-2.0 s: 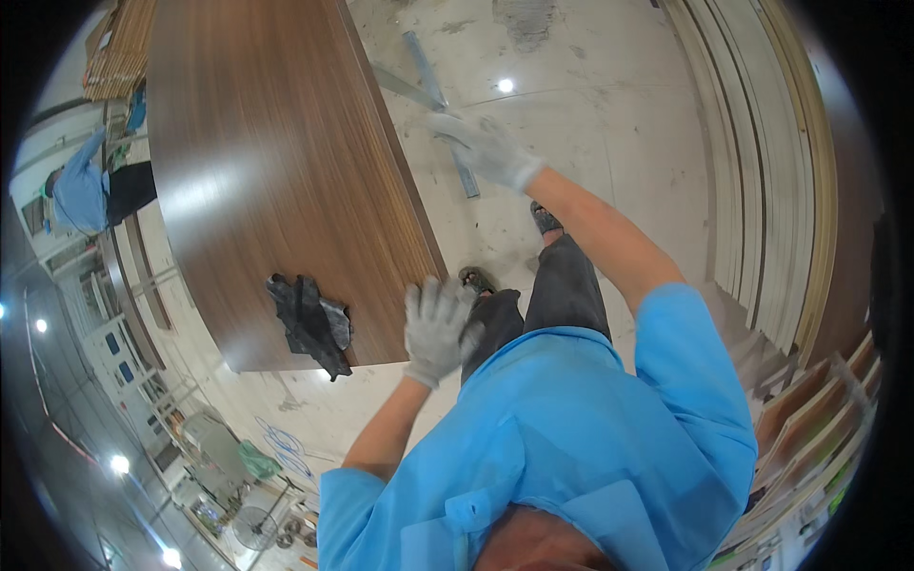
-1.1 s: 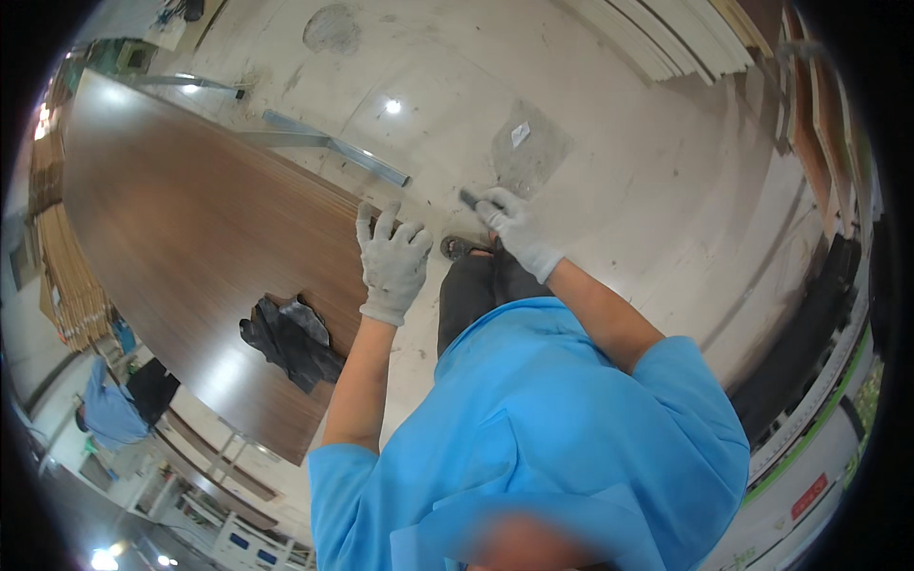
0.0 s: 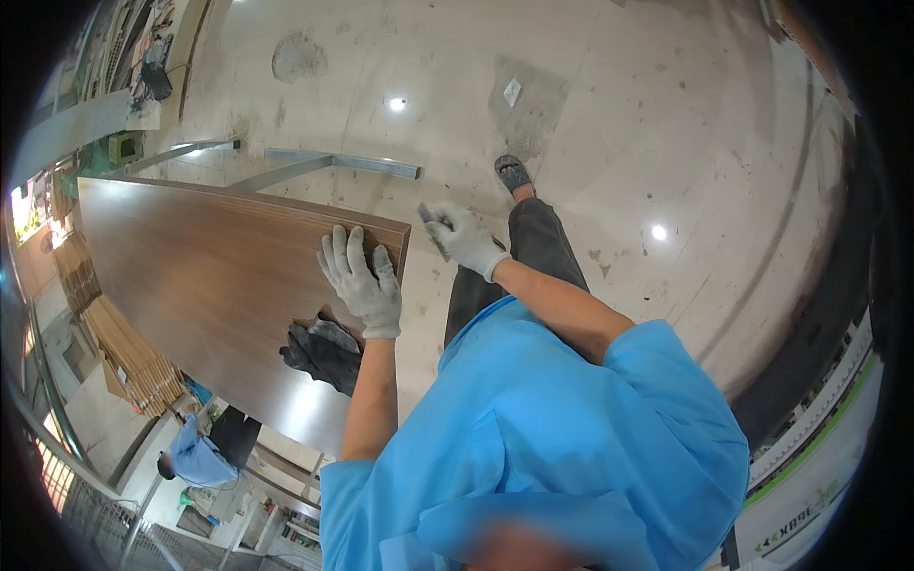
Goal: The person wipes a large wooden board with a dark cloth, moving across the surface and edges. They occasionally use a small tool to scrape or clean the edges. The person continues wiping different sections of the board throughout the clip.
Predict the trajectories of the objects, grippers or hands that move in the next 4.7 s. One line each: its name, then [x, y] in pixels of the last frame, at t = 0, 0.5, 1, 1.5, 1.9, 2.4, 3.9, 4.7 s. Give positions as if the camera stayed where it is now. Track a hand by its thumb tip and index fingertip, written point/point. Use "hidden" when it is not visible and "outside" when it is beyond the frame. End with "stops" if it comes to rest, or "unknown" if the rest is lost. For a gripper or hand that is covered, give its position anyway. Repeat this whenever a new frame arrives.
dark cloth rag: [323, 353] [323, 353] [323, 353] [323, 353] [323, 353] [333, 353] [292, 362] [289, 361]
small metal scraper blade: [431, 226] [414, 227] [416, 239] [459, 182] [352, 195] hidden [411, 203] [448, 149]
left hand: [380, 247]/[355, 228] [380, 248]/[356, 229] [385, 249]/[358, 228] [402, 221]/[389, 211] [430, 277]/[410, 248] [338, 327]/[313, 324] [300, 341]/[273, 342] [294, 344]/[270, 344]
right hand: [427, 234]/[434, 235] [417, 225]/[414, 217] [413, 242]/[421, 234] [457, 184]/[456, 180] [349, 188]/[324, 194] [459, 220]/[426, 244] [447, 200]/[401, 204] [450, 174]/[436, 148]

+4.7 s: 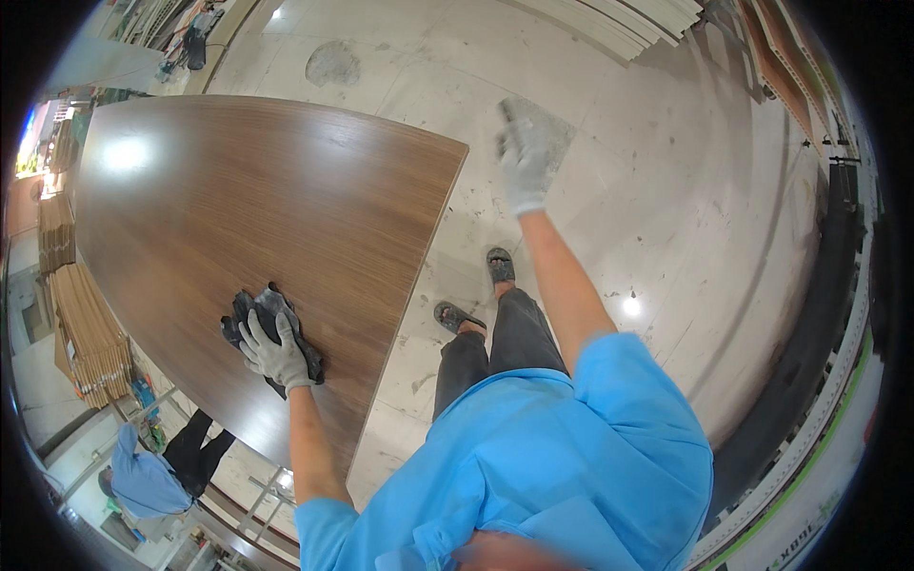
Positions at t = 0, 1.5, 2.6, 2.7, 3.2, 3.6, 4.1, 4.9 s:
dark cloth rag: [270, 331] [263, 339] [267, 382] [265, 381] [267, 377] [272, 411] stops
small metal scraper blade: [507, 116] [406, 289] [387, 385] [459, 195] [392, 366] [366, 436] [375, 403] [396, 331]
left hand: [280, 314]/[249, 312] [273, 314]/[249, 305] [273, 362]/[248, 356] [273, 360]/[249, 354] [277, 348]/[251, 341] [285, 386]/[259, 375] [286, 382]/[260, 371] [280, 389]/[254, 376]
right hand: [504, 138]/[496, 113] [431, 297]/[394, 279] [427, 364]/[413, 345] [467, 247]/[453, 215] [418, 367]/[402, 350] [387, 432]/[360, 427] [406, 444]/[397, 440] [413, 340]/[386, 329]

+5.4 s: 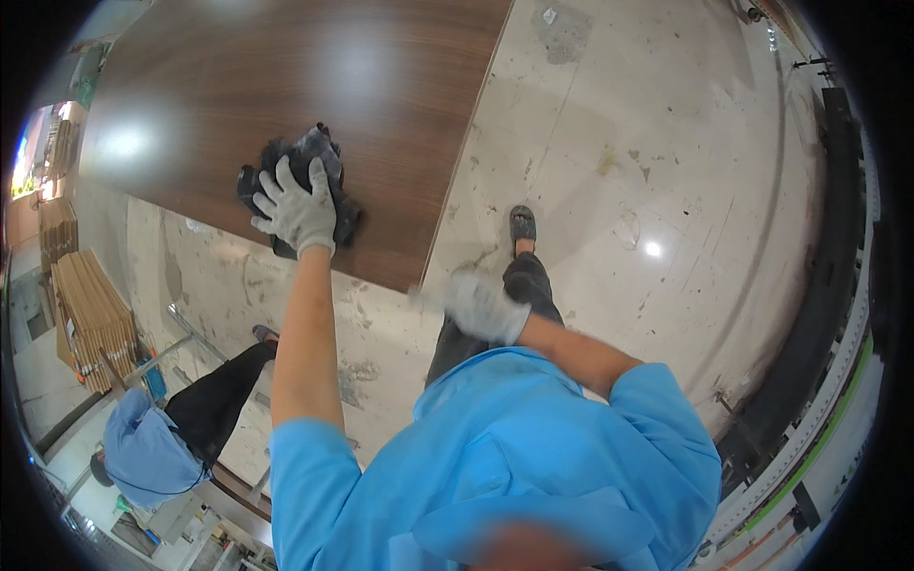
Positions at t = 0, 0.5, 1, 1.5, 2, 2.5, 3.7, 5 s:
dark cloth rag: [300, 188] [294, 199] [291, 198] [288, 198] [288, 191] [294, 182] [298, 144] [272, 187]
small metal scraper blade: [421, 297] [431, 261] [494, 61] [439, 193] [419, 186] hidden [576, 54] [494, 122]
right hand: [454, 302]/[423, 291] [453, 284]/[419, 269] [514, 76]/[496, 55] [443, 223]/[426, 210] [432, 193]/[429, 189] [469, 41]/[471, 44] [582, 83]/[576, 89] [504, 131]/[507, 122]

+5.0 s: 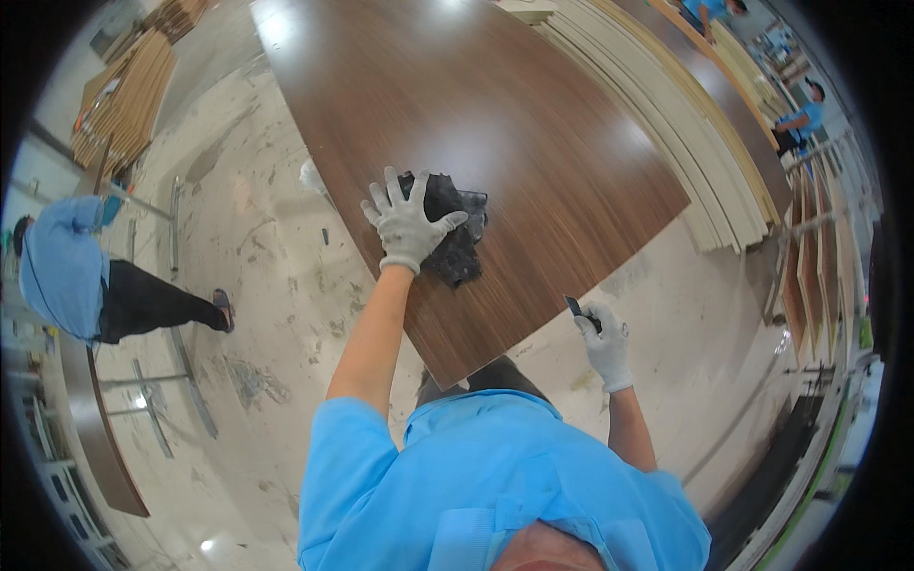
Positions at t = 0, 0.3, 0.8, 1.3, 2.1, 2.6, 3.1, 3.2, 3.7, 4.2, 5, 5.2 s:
dark cloth rag: [440, 226] [511, 280] [472, 206] [372, 123] [556, 102] [345, 125] [414, 299] [416, 290] [332, 294] [420, 202] [436, 220] [436, 220]
small metal scraper blade: [577, 310] [575, 254] [571, 198] [586, 221] [571, 222] [560, 211] [573, 195] [550, 190] [454, 379] [487, 364] [540, 338] [501, 340]
left hand: [463, 214]/[422, 175] [536, 286]/[535, 259] [471, 208]/[470, 186] [372, 115]/[365, 108] [577, 122]/[576, 105] [359, 126]/[342, 111] [436, 323]/[419, 287] [434, 320]/[422, 283] [331, 280]/[326, 278] [435, 239]/[414, 179] [439, 429]/[448, 401] [402, 407]/[411, 385]
right hand: [578, 319]/[584, 315] [578, 264]/[584, 263] [572, 207]/[574, 209] [585, 229]/[586, 229] [569, 226]/[573, 226] [563, 220]/[567, 219] [575, 204]/[576, 203] [554, 196]/[555, 196] [471, 364]/[466, 368] [503, 380]/[497, 380] [542, 346]/[542, 324] [502, 362]/[499, 338]

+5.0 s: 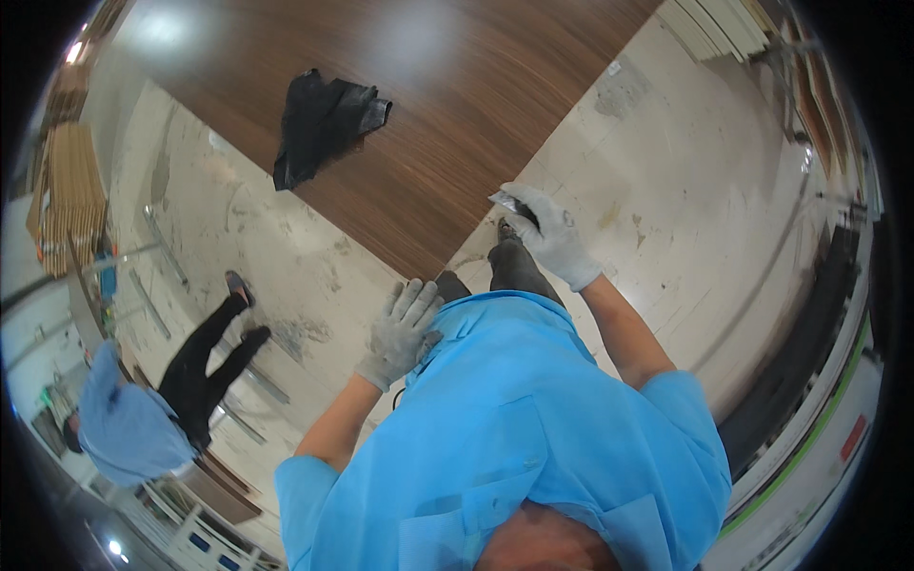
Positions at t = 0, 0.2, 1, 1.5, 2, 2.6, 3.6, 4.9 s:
small metal scraper blade: [510, 204] [472, 215] [497, 286] [434, 280] [430, 265] [426, 254] [423, 262] [430, 266]
left hand: [440, 334]/[439, 300] [393, 325]/[394, 298] [423, 273]/[441, 261] [445, 241]/[468, 224] [446, 240]/[470, 222] stops
right hand: [515, 213]/[506, 186] [483, 240]/[468, 215] [490, 295]/[492, 289] [425, 285]/[425, 281] [422, 266]/[422, 266] [415, 261]/[416, 255] [419, 273]/[433, 268] [419, 262]/[424, 262]

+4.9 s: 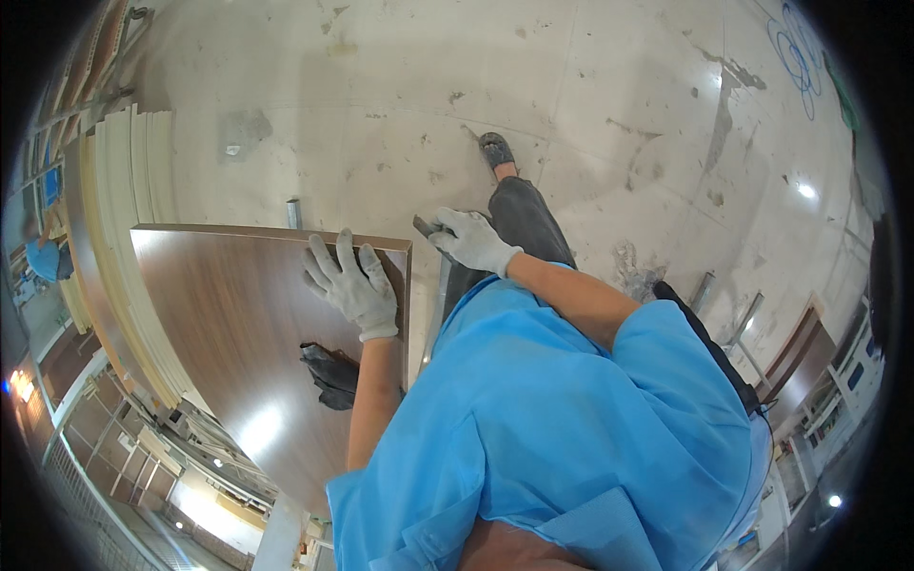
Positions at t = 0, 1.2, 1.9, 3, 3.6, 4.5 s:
small metal scraper blade: [426, 228] [412, 189] [406, 293] [405, 258] [411, 253] [419, 248]
left hand: [367, 247]/[344, 231] [489, 316]/[467, 274] [334, 360]/[310, 361] [332, 359]/[308, 365] stops
right hand: [423, 245]/[427, 234] [427, 202]/[420, 187] [430, 281]/[394, 284] [442, 247]/[395, 250] [440, 268]/[402, 256] [446, 224]/[417, 207]

